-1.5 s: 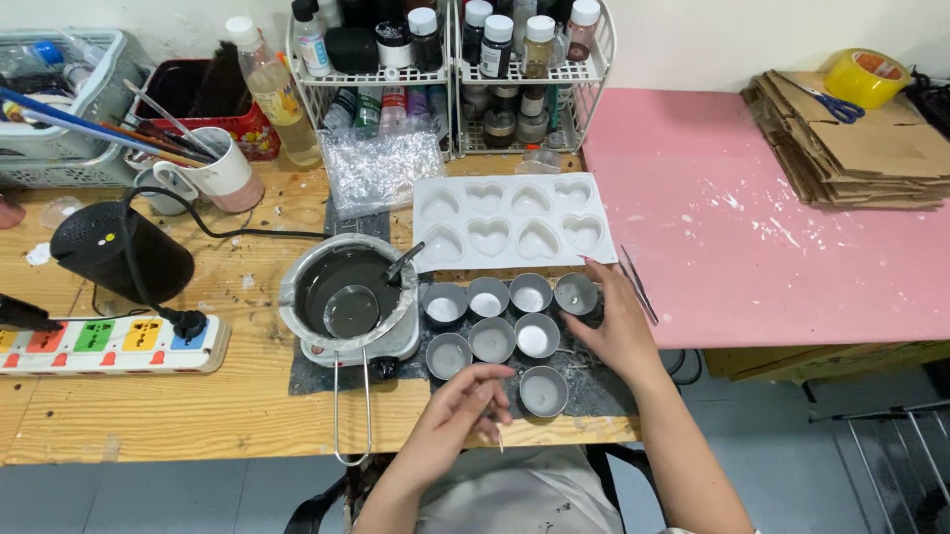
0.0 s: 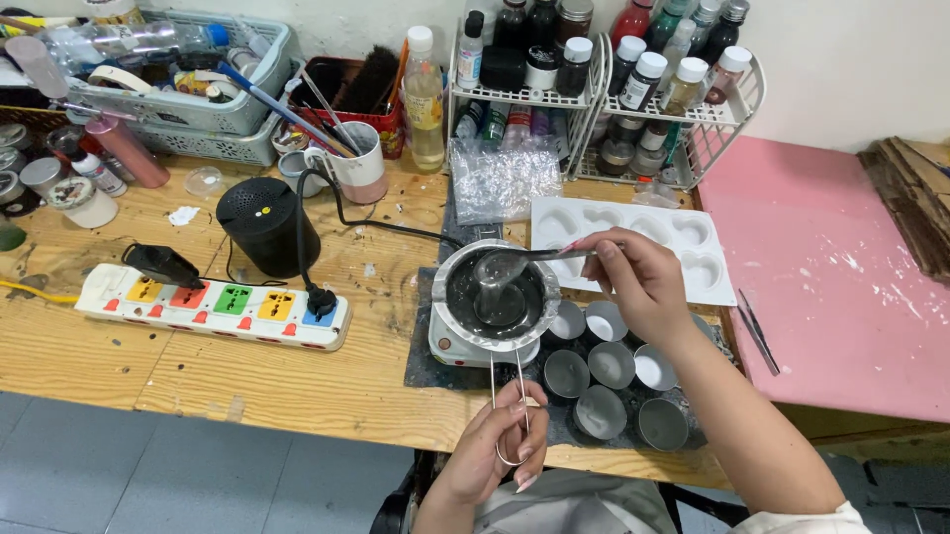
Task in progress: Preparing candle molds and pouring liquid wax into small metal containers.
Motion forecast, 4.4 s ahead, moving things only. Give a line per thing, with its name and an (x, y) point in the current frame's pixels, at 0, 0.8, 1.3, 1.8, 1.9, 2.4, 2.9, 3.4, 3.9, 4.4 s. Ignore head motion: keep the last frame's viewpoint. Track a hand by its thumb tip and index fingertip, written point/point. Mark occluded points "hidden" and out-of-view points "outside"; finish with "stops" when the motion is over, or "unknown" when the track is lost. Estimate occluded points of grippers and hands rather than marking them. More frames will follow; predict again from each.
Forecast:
metal spoon: (537, 257) (536, 283) (544, 283) (535, 288) (538, 289) (541, 278) (545, 290) (514, 318) (536, 316) (535, 300)
small round metal candle cup: (499, 304) (501, 300) (498, 308) (494, 299) (491, 302) (487, 286) (485, 307) (489, 310) (504, 313) (511, 307)
right hand: (604, 246)/(581, 248) (574, 279)/(560, 276) (579, 298)/(570, 288) (568, 279)/(553, 278) (572, 274)/(556, 277) (600, 251)/(578, 256) (596, 269)/(572, 271) (567, 375)/(546, 360) (581, 367)/(561, 356) (567, 312)/(559, 301)

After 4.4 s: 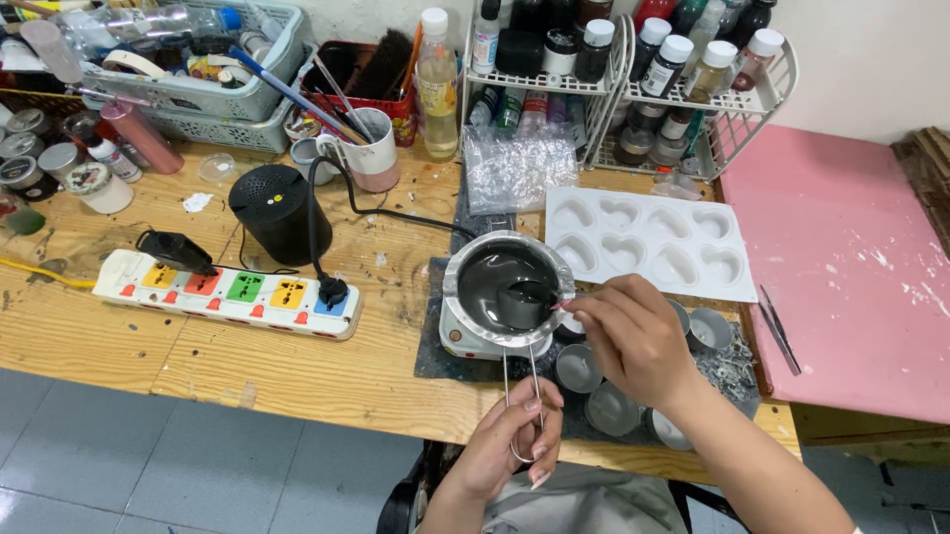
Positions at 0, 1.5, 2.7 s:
metal spoon: (546, 298) (500, 294) (506, 299)
small round metal candle cup: (521, 304) (494, 302) (496, 305)
right hand: (580, 312)/(572, 301) (522, 311)/(511, 296) (523, 335)/(516, 318)

